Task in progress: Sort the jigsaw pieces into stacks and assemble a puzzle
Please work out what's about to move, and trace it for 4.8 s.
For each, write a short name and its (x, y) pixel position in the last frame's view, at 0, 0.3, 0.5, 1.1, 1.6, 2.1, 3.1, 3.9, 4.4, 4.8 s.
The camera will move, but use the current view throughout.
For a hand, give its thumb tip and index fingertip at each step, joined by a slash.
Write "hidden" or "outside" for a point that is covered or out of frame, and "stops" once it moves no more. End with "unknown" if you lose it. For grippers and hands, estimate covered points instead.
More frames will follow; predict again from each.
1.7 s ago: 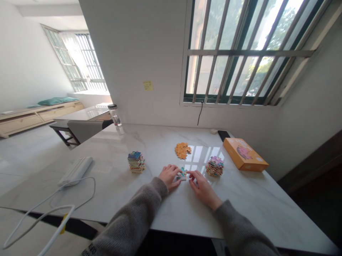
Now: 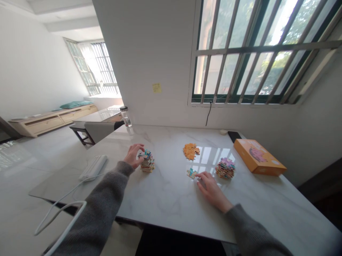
teal and yellow jigsaw piece: (192, 174) (192, 172) (191, 173) (191, 177) (193, 174) (157, 157) (149, 153) (146, 153) stops
bunch of orange-backed jigsaw pieces: (191, 151) (191, 151) (191, 151) (191, 151) (191, 151) (191, 151) (191, 151) (191, 151) (188, 149) (184, 164)
left hand: (140, 157)/(143, 152) (177, 176)/(182, 171) (189, 183)/(193, 171) (190, 179)/(191, 175) (188, 180)/(192, 174) (151, 163)/(157, 158) (153, 153)/(152, 150) (178, 170)/(181, 167) (175, 168)/(178, 167) (183, 178)/(179, 159)
right hand: (199, 182)/(194, 177) (194, 177)/(192, 168) (194, 178)/(190, 168) (193, 176)/(192, 177) (195, 171)/(195, 175) (197, 171)/(193, 170) (196, 173)/(193, 169) (193, 159)/(192, 155) (183, 147)/(185, 145) (181, 160)/(179, 160)

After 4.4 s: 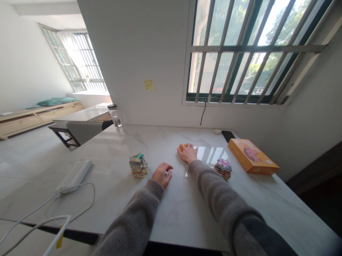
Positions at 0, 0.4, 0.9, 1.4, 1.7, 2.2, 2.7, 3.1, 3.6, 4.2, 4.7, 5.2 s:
bunch of orange-backed jigsaw pieces: (184, 150) (179, 167) (183, 180) (182, 180) (180, 178) (177, 179) (173, 180) (168, 178) (175, 182) (184, 181) (184, 177) (186, 176)
left hand: (170, 171)/(173, 170) (179, 182)/(175, 161) (184, 188)/(179, 165) (184, 188)/(181, 164) (183, 184)/(181, 164) (178, 186)/(177, 169) (172, 187)/(172, 170) (166, 183)/(166, 166) (171, 192)/(174, 173) (181, 186)/(184, 177) (187, 186)/(181, 162) (187, 186)/(184, 165)
right hand: (178, 149)/(180, 146) (177, 163)/(174, 162) (189, 168)/(185, 163) (184, 176)/(178, 166) (183, 178)/(178, 164) (181, 184)/(177, 170) (184, 174)/(179, 168) (175, 182)/(178, 175) (182, 176)/(180, 175) (184, 169)/(178, 171) (182, 173)/(180, 167) (188, 178)/(185, 167)

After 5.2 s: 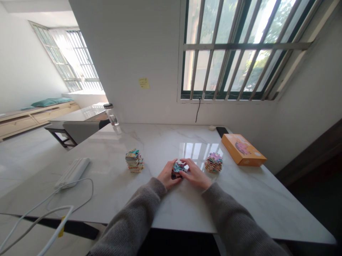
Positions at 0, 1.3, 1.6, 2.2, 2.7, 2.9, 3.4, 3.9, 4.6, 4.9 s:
teal and maroon jigsaw piece: (180, 166) (166, 169) (135, 153) (133, 153) stops
orange, pink and teal jigsaw piece: hidden (177, 169) (177, 169) (177, 169) (178, 170) (178, 169) (177, 168) (177, 168) (216, 156) (215, 156)
left hand: (181, 178)/(179, 159) (159, 176)/(163, 170) (132, 161)/(133, 154) (129, 158)/(133, 150) (172, 173)/(176, 167) (174, 174)/(178, 168) (172, 174)/(175, 166) (173, 176)/(174, 165) stops
right hand: (181, 171)/(179, 161) (184, 167)/(181, 158) (184, 168)/(180, 158) (184, 167)/(179, 161) (183, 173)/(178, 170) (183, 173)/(178, 169) (181, 173)/(177, 165) (181, 172)/(179, 163) (215, 155)/(219, 153) (214, 157)/(217, 157)

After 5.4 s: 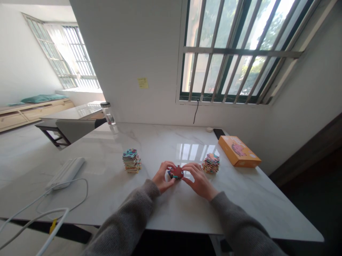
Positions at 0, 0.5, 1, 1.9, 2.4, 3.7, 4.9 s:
maroon jigsaw piece: (177, 171) (200, 156) (213, 158) (213, 157) hidden hidden hidden
maroon jigsaw piece: hidden (176, 171) (176, 171) (186, 165) (213, 157) (212, 156) (210, 156)
red and navy jigsaw piece: hidden hidden hidden (175, 172) (174, 173) (129, 151) (130, 152)
left hand: (173, 179)/(175, 169) (174, 178)/(175, 167) (173, 180)/(174, 171) (174, 177)/(176, 168) (173, 177)/(176, 172) (125, 156)/(128, 150) (167, 170)/(171, 166)
right hand: (183, 178)/(181, 170) (201, 163)/(202, 158) (213, 159)/(215, 158) (191, 171)/(191, 165) (211, 159)/(214, 157) (187, 175)/(184, 168) (206, 154)/(207, 149)

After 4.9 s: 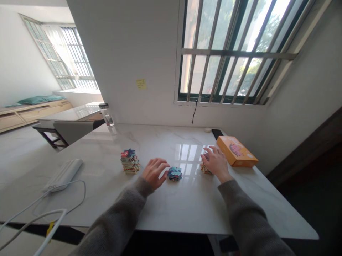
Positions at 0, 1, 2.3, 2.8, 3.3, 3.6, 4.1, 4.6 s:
light blue patterned jigsaw piece: (174, 171) (176, 171) (182, 164) (176, 165) (172, 171) (136, 151) (128, 153) (127, 153)
left hand: (166, 171)/(169, 167) (172, 177)/(176, 168) (170, 173)/(173, 169) (174, 174)/(173, 165) (168, 175)/(171, 168) (134, 158)/(135, 150) (123, 157)/(126, 150) (143, 162)/(147, 158)
right hand: (203, 155)/(205, 150) (186, 170)/(182, 164) (182, 166)/(181, 161) (175, 167)/(174, 169) (178, 166)/(175, 169) (179, 168)/(175, 167) (178, 171)/(175, 168) (178, 176)/(175, 171)

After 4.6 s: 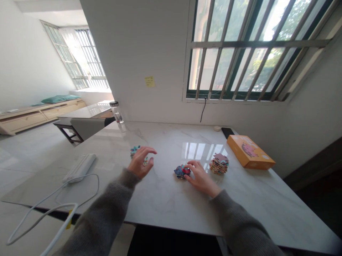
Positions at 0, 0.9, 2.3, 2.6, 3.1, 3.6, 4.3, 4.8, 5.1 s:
red and teal jigsaw piece: (185, 170) (163, 160) (138, 150) (138, 150) hidden hidden hidden hidden hidden
dark blue jigsaw piece: (179, 171) (179, 171) (181, 170) (180, 170) (146, 150) (137, 149) stops
left hand: (152, 159)/(156, 156) (160, 166)/(163, 161) (177, 175)/(181, 167) (177, 176)/(181, 169) (143, 157)/(147, 151) (134, 154)/(138, 148) (177, 176)/(183, 170) (177, 178)/(181, 170) (175, 179)/(180, 171)

